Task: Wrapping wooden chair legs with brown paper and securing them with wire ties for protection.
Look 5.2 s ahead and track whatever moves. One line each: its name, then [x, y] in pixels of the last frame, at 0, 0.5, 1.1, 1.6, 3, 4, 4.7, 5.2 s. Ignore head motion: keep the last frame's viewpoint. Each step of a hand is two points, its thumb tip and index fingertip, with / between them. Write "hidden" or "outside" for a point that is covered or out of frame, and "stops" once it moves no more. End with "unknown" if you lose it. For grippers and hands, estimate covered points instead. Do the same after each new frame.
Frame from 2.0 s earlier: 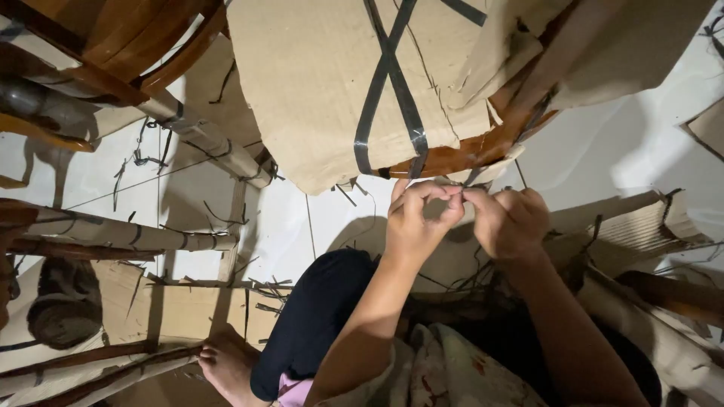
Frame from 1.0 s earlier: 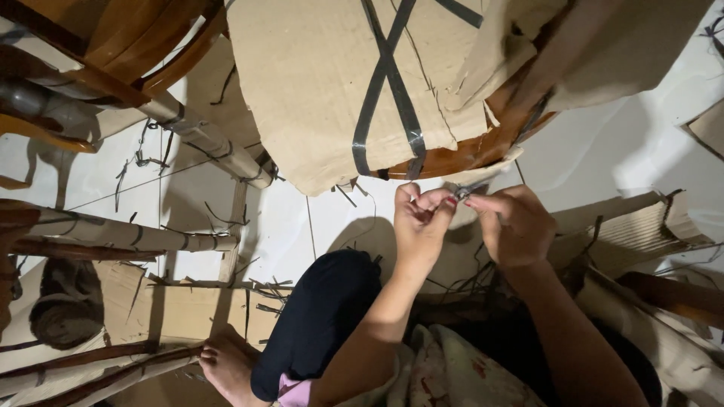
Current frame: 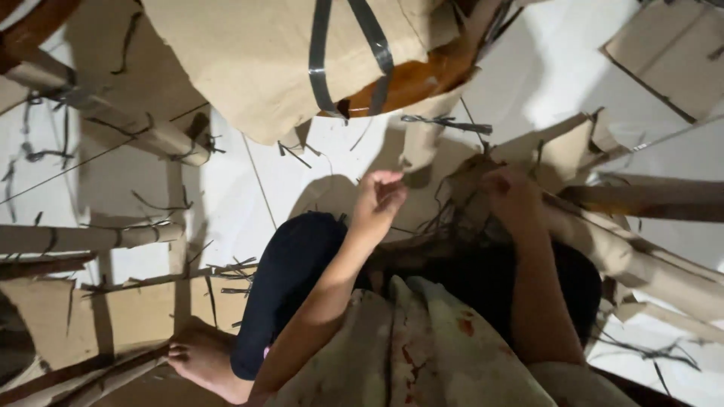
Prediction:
thin black plastic tie: hidden [475, 198] [430, 214] [434, 196] hidden [437, 175] [444, 176] [424, 161]
left hand: [401, 191]/[390, 176] [432, 239]/[432, 226] [440, 222]/[438, 208] [428, 209]/[427, 185] [393, 127]/[394, 124] [434, 172]/[438, 182] [436, 170]/[444, 172] [418, 156]/[419, 150]
right hand: [490, 182]/[488, 177] [489, 197]/[505, 194] [453, 222]/[440, 217] [447, 204]/[446, 193] [467, 112]/[456, 109] [434, 182]/[437, 185] [454, 189]/[457, 194] [442, 164]/[422, 155]

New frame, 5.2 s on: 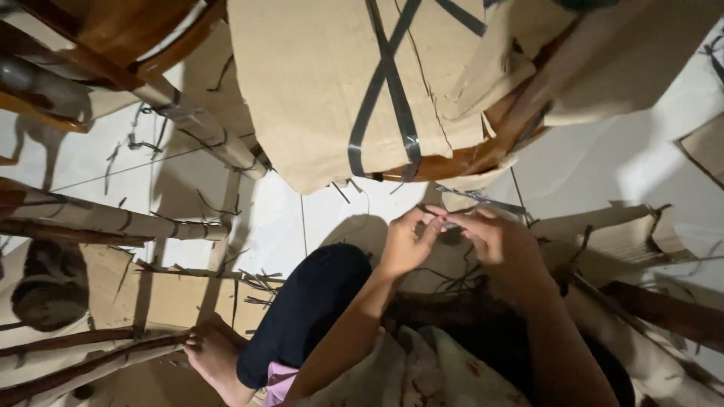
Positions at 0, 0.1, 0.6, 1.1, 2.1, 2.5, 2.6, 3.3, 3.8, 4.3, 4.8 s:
left hand: [444, 218]/[446, 213] [440, 215]/[441, 211] [443, 225]/[436, 220] [428, 232]/[435, 234] [430, 193]/[434, 189] [435, 206]/[439, 208] [443, 214]/[443, 217] [447, 219]/[446, 225] [438, 213]/[430, 196] [442, 222]/[404, 179] [443, 225]/[423, 198]
right hand: [465, 231]/[447, 218] [467, 235]/[444, 221] [468, 243]/[459, 241] [457, 240]/[460, 243] [462, 235]/[469, 240] [470, 241]/[472, 246] [467, 245]/[466, 245] [452, 221]/[449, 221] stops

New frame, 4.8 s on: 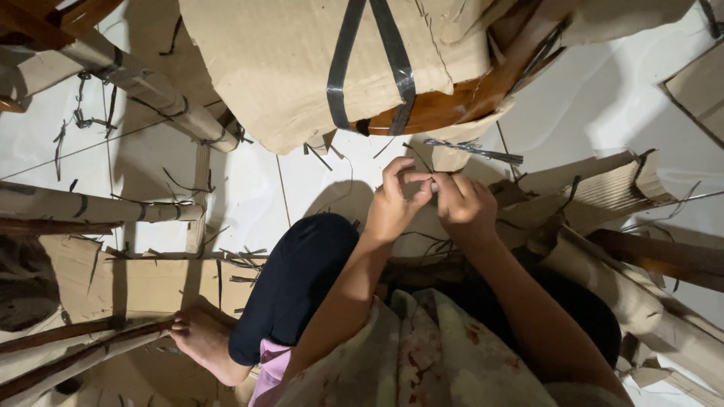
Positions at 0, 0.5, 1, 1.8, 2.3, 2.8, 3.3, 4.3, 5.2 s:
thin black plastic tie: [433, 181] [433, 177] [434, 181] [448, 179] stops
thin black plastic tie: hidden hidden hidden [425, 236] [423, 228] [450, 209] [523, 180] [436, 185] [444, 214]
left hand: [430, 187]/[408, 160] [431, 184]/[406, 158] [428, 192]/[403, 171] [400, 205]/[410, 208] [414, 219]/[421, 229] [406, 207]/[414, 220] [409, 222]/[411, 222] [414, 182]/[407, 191] [414, 226]/[417, 232]
right hand: [440, 178]/[435, 177] [440, 180]/[437, 182] [439, 186]/[444, 185] [437, 230]/[442, 228] [429, 233]/[428, 232] [501, 204]/[496, 202] [549, 167]/[545, 173] [455, 169]/[466, 184] [452, 232]/[452, 233]

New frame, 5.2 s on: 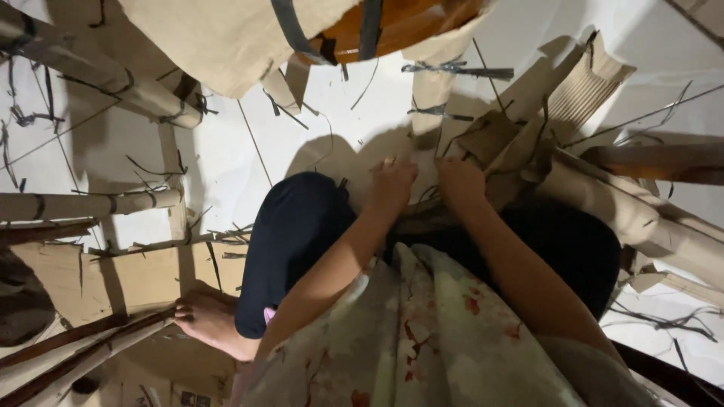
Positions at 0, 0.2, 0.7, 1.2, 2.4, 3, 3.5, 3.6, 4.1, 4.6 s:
thin black plastic tie: [434, 156] [430, 158] [417, 156] [426, 153] [417, 152] [414, 154] [418, 144] [421, 138] [420, 136] [389, 133]
left hand: [406, 173]/[410, 179] [423, 154]/[419, 164] [418, 158]/[412, 165] [417, 152]/[427, 144] [416, 161]/[415, 159] [405, 154]/[408, 152] [397, 140]/[392, 144] [390, 136]/[388, 137] [416, 138]/[409, 119] [381, 132]/[383, 131]
right hand: [445, 174]/[445, 175] [437, 185]/[430, 175] [423, 162]/[425, 155] [426, 148]/[426, 149] [425, 153]/[422, 145] [438, 153]/[437, 162] [470, 126]/[456, 142] [465, 128]/[454, 148] [416, 125]/[428, 124] [392, 124]/[402, 126]

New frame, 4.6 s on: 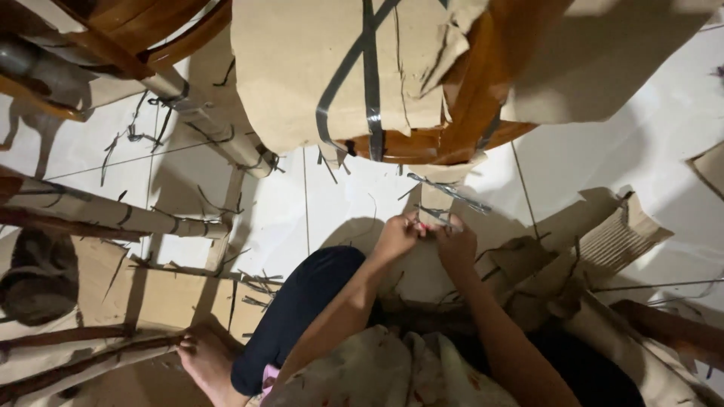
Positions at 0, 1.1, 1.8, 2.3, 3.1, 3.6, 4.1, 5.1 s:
thin black plastic tie: [430, 228] [423, 234] [429, 236] [426, 240] [429, 236] [420, 236] stops
left hand: [423, 225]/[424, 225] [412, 231]/[412, 226] [416, 235]/[414, 234] [420, 239]/[418, 237] [428, 232]/[418, 234] [421, 228]/[410, 233] [417, 234]/[412, 245] [417, 238]/[410, 238]
right hand: [434, 222]/[443, 226] [438, 249]/[435, 248] [448, 239]/[451, 242] [439, 239]/[434, 239] [445, 229]/[443, 233] [419, 240]/[424, 236] [419, 240]/[421, 241] [421, 237]/[427, 236]

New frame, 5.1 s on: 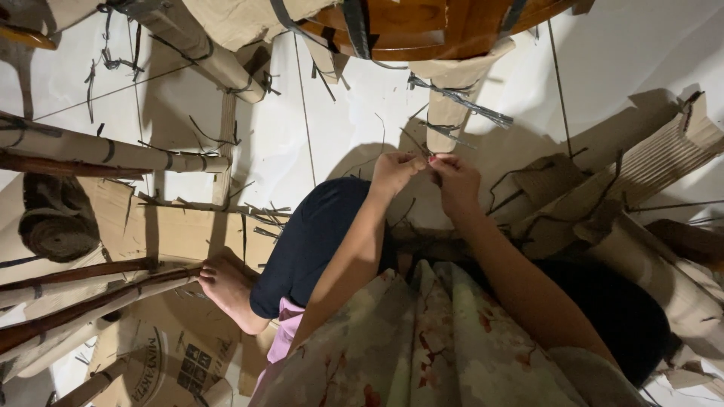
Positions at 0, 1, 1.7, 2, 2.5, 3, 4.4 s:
wooden chair wrapped in brown paper: [402, 14] [402, 14] [402, 14] [402, 14] [402, 14] outside outside
left hand: [425, 163]/[418, 163] [418, 156]/[421, 157] [408, 149]/[409, 149] [410, 178]/[407, 164] [439, 190]/[444, 178] [420, 188]/[423, 169] [403, 184]/[355, 143]
right hand: [430, 161]/[437, 160] [432, 160]/[448, 157] [449, 159]/[465, 161] [523, 176]/[522, 171] [491, 165]/[504, 164] [417, 120]/[449, 98] [461, 155]/[483, 125]

